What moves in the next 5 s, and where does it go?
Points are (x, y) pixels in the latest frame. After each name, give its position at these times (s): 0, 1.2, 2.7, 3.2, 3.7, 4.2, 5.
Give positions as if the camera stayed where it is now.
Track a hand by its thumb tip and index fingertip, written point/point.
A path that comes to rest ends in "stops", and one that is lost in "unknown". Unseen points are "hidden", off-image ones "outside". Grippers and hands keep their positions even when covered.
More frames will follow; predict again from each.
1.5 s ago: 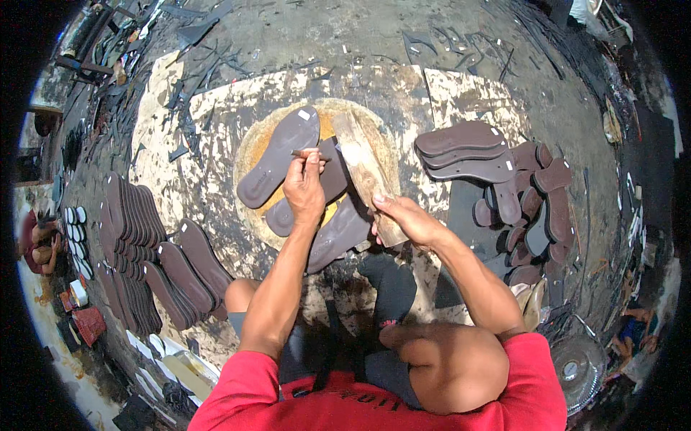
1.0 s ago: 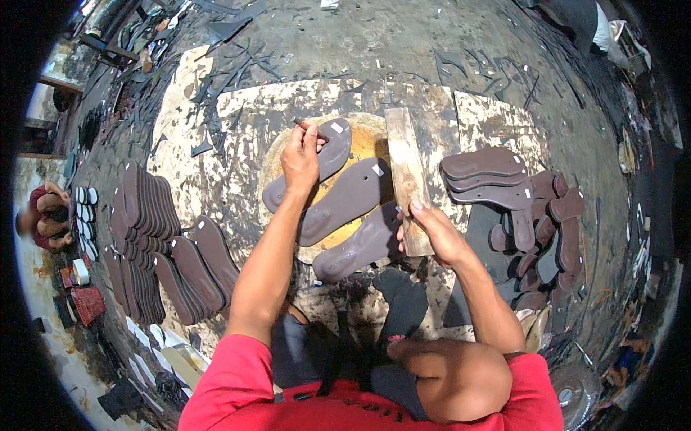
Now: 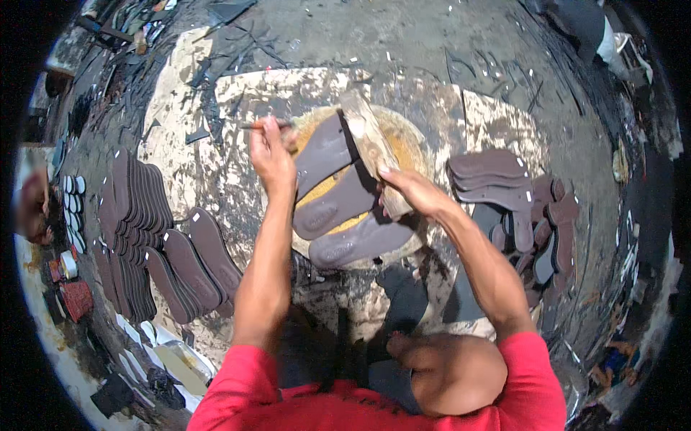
wooden block mallet: (375, 153) (349, 183) (474, 262) (374, 220) (503, 301) (389, 234) (391, 247)
metal hole punch: (266, 125) (276, 167) (323, 193) (315, 202) (329, 205) (328, 222) (310, 221)
left hand: (272, 125)/(283, 125) (279, 164)/(286, 167) (322, 203)/(321, 194) (320, 203)/(323, 201) (331, 215)/(329, 207) (330, 216)/(332, 214) (316, 223)/(325, 220)
right hand: (385, 169)/(377, 187) (361, 207)/(358, 214) (389, 263)/(389, 224) (384, 243)/(376, 252) (417, 306)/(410, 258) (398, 257)/(387, 261) (403, 275)/(395, 274)

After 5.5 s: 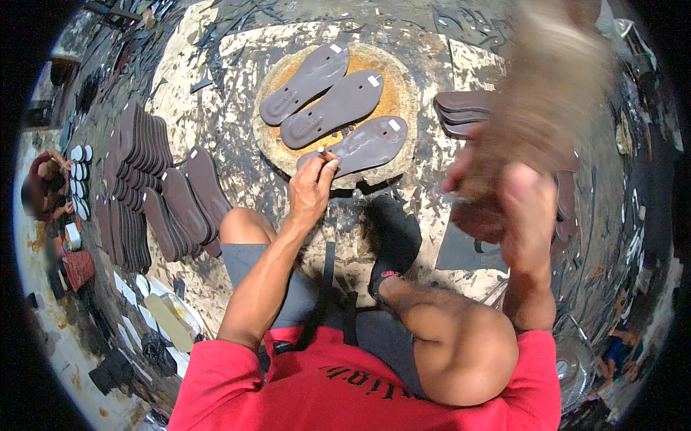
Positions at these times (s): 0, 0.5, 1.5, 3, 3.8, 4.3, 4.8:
wooden block mallet: (534, 119) (381, 178) (392, 118) (418, 122) (407, 147) (415, 153) (477, 101)
metal hole punch: (323, 154) (302, 141) hidden (383, 164) (376, 166) (359, 125) (370, 127)
brown sandal sole: (304, 84) (304, 84) (303, 63) hidden hidden hidden hidden
brown sandal sole: (333, 109) (333, 109) (307, 71) hidden hidden hidden hidden
brown sandal sole: (356, 150) (356, 150) (315, 81) (545, 187) stops
brown sandal sole: hidden hidden hidden (339, 107) (361, 154) stops
left hand: (332, 165)/(329, 162) (317, 152)/(319, 152) (300, 115)/(289, 74) (314, 135)/(318, 98) (375, 169)/(377, 165) (365, 126)/(366, 128) (378, 132)/(373, 132)
right hand: (492, 175)/(454, 152) (391, 203)/(385, 205) (382, 144)/(390, 144) (405, 146)/(398, 152) (406, 169)/(397, 162) (414, 174)/(413, 174) (489, 133)/(463, 141)

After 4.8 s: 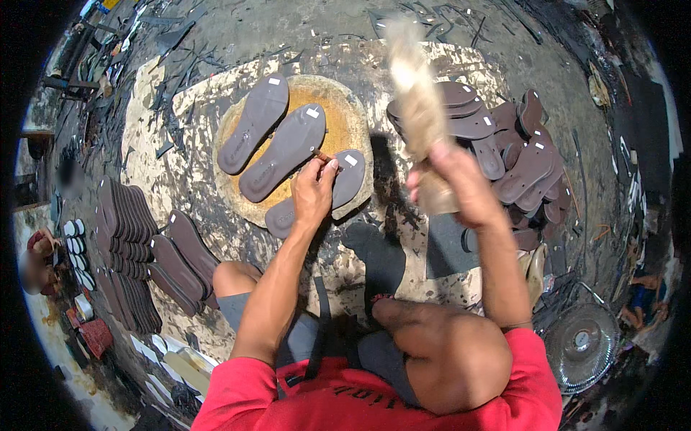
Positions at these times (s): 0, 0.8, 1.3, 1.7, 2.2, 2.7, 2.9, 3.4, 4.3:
wooden block mallet: (419, 113) (368, 181) (391, 154) (384, 148) (353, 103) (395, 122) (394, 129) (443, 47) (373, 122)
metal hole punch: (326, 159) (308, 148) (283, 114) (282, 115) (286, 161) (293, 126) (298, 116) (304, 114) (256, 111)
left hand: (335, 162)/(330, 163) (314, 145)/(314, 144) (284, 115)/(285, 117) (292, 115)/(292, 119) (293, 158)/(294, 157) (301, 133)/(303, 134) (306, 118)/(305, 121) (313, 123)/(310, 123) (260, 108)/(260, 113)
right hand: (437, 147)/(414, 159) (379, 205)/(377, 216) (396, 180)/(386, 191) (391, 177)/(381, 184) (353, 131)/(353, 128) (393, 145)/(387, 149) (396, 152)/(388, 157) (442, 68)/(406, 74) (383, 141)/(369, 163)

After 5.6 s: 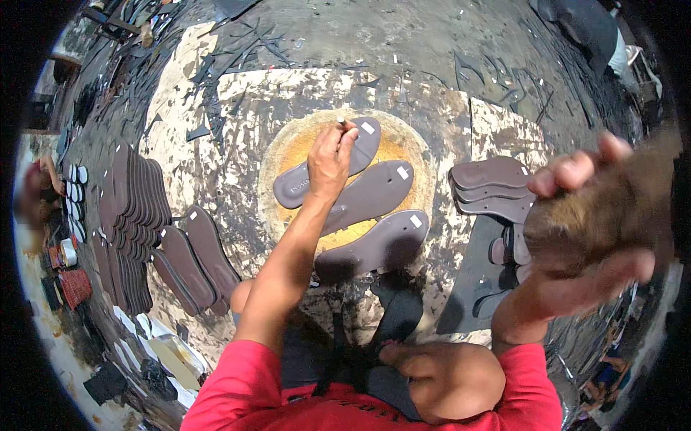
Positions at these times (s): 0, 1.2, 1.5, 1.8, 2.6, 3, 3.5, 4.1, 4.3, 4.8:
wooden block mallet: (610, 210) (544, 294) (366, 185) (382, 171) (370, 201) (431, 182) (385, 226) (543, 255) (364, 245) (389, 243)
metal hole punch: (344, 125) (301, 150) (267, 149) (300, 161) (271, 158) (314, 176) (322, 179) (329, 195) (329, 200) (327, 214)
left hand: (353, 131)/(349, 128) (303, 164)/(300, 157) (282, 148)/(287, 146) (306, 171)/(307, 168) (287, 162)/(291, 160) (320, 185)/(323, 183) (312, 182)/(313, 180) (337, 212)/(335, 205) (336, 222)/(336, 213) (331, 217)/(332, 217)
right hand: (607, 234)/(550, 134) (437, 238)/(404, 176) (377, 205)/(370, 213) (396, 197)/(377, 216) (384, 216)/(376, 237) (451, 225)/(418, 237) (389, 252)/(384, 253) (496, 308)/(474, 250) (384, 289)/(394, 266) (401, 265)/(391, 273)

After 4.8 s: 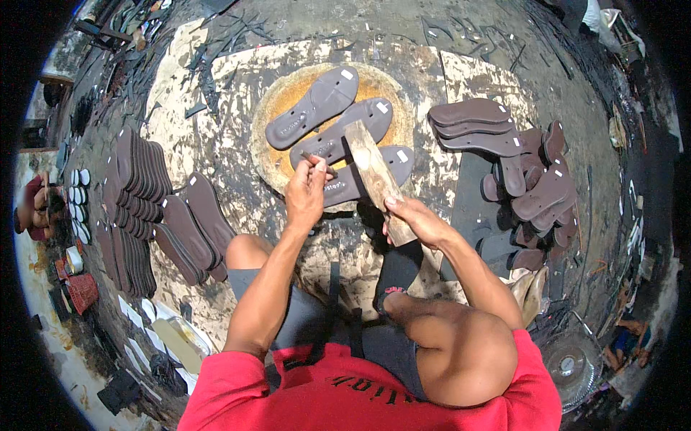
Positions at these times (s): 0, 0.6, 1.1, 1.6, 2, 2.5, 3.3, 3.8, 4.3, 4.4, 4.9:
wooden block mallet: (378, 181) (355, 183) (389, 188) (536, 131) (374, 190) (385, 164) (443, 188) (442, 186) (441, 190) (442, 191) (419, 171)
metal hole punch: (317, 164) (317, 160) (317, 157) (330, 165) hidden hidden (391, 222) (391, 222) (386, 217) (386, 216) (379, 195)
brown sandal sole: (358, 179) (358, 179) (358, 179) (358, 179) (358, 179) (358, 179) (334, 94) (375, 160) (369, 153) stops
left hand: (319, 158)/(321, 161) (335, 179)/(333, 171) (324, 157)/(328, 163) (342, 178)/(338, 174) (343, 189)/(341, 175) (380, 230)/(378, 218) (275, 140)/(324, 118) (349, 191)/(350, 167) (397, 232)/(385, 217) (395, 228)/(382, 210) (388, 198)/(390, 193)
right hand: (391, 200)/(384, 214) (373, 218)/(378, 201) (395, 209)/(389, 221) (559, 174)/(484, 153) (393, 227)/(384, 216) (386, 216)/(397, 194) (432, 210)/(445, 207) (431, 212)/(444, 209) (432, 212)/(443, 210) (433, 212)/(444, 210) (413, 204)/(406, 193)

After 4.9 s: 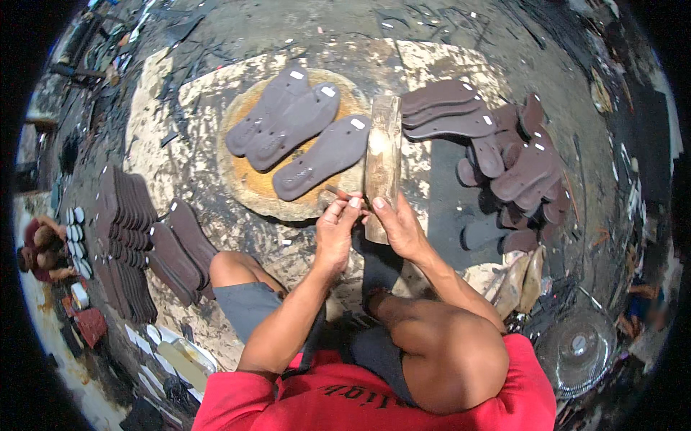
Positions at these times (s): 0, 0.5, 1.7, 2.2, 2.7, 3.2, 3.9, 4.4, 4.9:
wooden block mallet: (382, 167) (381, 184) (354, 189) (355, 158) (363, 132) (370, 129) (378, 126) (371, 136) (341, 127)
metal hole punch: (344, 197) (292, 162) (310, 173) (356, 223) hidden hidden (366, 175) (351, 186) (342, 182)
brown sandal sole: (294, 126) (294, 126) (294, 126) (294, 126) (285, 113) hidden hidden hidden hidden
brown sandal sole: (323, 157) (323, 157) (323, 157) (323, 157) (299, 120) hidden hidden hidden hidden
brown sandal sole: hidden hidden hidden hidden hidden hidden (187, 257) (266, 125) (261, 131)
brown sandal sole: hidden hidden hidden hidden hidden hidden (183, 255) (271, 121) (295, 177)
left hand: (354, 199)/(357, 194) (302, 170)/(299, 164) (311, 181)/(308, 174) (355, 226)/(350, 210) (273, 161)/(272, 120) (410, 168)/(391, 87) (206, 261)/(174, 258) (265, 163)/(259, 128) (344, 196)/(339, 185)
right hand: (379, 202)/(374, 191) (379, 209)/(373, 211) (364, 216)/(367, 216) (357, 209)/(369, 185) (356, 175)/(358, 159) (351, 166)/(353, 161) (376, 153)/(374, 161) (364, 162)/(361, 167) (349, 176)/(364, 149)

